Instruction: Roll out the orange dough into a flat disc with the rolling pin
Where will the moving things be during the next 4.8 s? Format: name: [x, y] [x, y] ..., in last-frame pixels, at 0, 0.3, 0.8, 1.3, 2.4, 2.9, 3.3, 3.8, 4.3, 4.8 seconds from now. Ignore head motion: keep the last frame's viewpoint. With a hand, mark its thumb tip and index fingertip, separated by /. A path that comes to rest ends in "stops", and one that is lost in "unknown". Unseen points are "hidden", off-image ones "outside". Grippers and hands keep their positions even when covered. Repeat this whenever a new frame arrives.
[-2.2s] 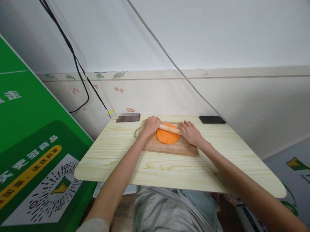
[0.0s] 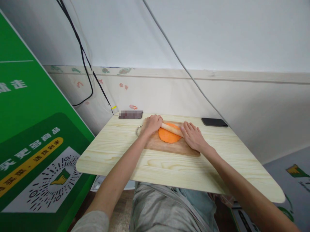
wooden rolling pin: [171, 130] [172, 127] [172, 125] [171, 127] [171, 123] [170, 125] [170, 126] [170, 123] stops
left hand: [159, 118]/[162, 121] [159, 118]/[162, 121] [159, 118]/[162, 121] [159, 118]/[162, 121] [158, 117]/[159, 117] [160, 119]/[159, 120] [160, 121]/[159, 122] [161, 116]/[160, 115] [160, 115]/[160, 114] [160, 117]/[160, 118]
right hand: [181, 128]/[183, 122] [183, 119]/[183, 118] [183, 118]/[182, 118] [180, 124]/[179, 122] [177, 115]/[180, 119] [179, 121]/[178, 121] [179, 123]/[179, 124] [179, 119]/[179, 120] [179, 115]/[179, 117] [180, 118]/[181, 120]

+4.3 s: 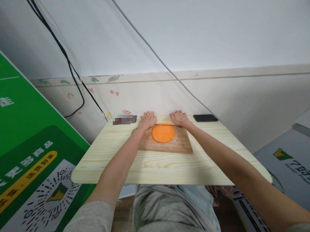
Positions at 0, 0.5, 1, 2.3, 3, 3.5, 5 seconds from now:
wooden rolling pin: [164, 122] [164, 124] [164, 127] [165, 129] [163, 129] [164, 130] [163, 134]
left hand: [154, 117]/[154, 116] [153, 119]/[153, 120] [153, 123]/[153, 120] [150, 126]/[157, 122] [149, 126]/[153, 120] [154, 125]/[154, 124] [156, 135]/[155, 127]
right hand: [172, 115]/[172, 117] [173, 118]/[174, 119] [173, 123]/[174, 121] [180, 119]/[174, 117] [175, 123]/[169, 117] [173, 122]/[171, 123] [172, 124]/[171, 124]

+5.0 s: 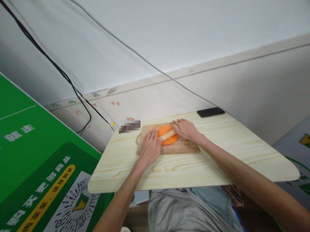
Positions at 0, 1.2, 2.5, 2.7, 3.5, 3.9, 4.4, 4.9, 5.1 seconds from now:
wooden rolling pin: [168, 135] [167, 133] [171, 142] [171, 142] [169, 137] [170, 131] stops
left hand: [160, 138]/[159, 130] [157, 131]/[158, 128] [158, 139]/[159, 133] [158, 140]/[159, 134] [159, 130]/[160, 128] [157, 125]/[158, 124] [158, 126]/[158, 126] [159, 127]/[161, 129] [158, 128]/[163, 128]
right hand: [175, 124]/[174, 123] [175, 124]/[174, 124] [181, 143]/[179, 131] [182, 145]/[178, 129] [178, 131]/[176, 125] [175, 122]/[174, 123] [175, 121]/[175, 123] [177, 121]/[177, 125] [176, 122]/[178, 128]

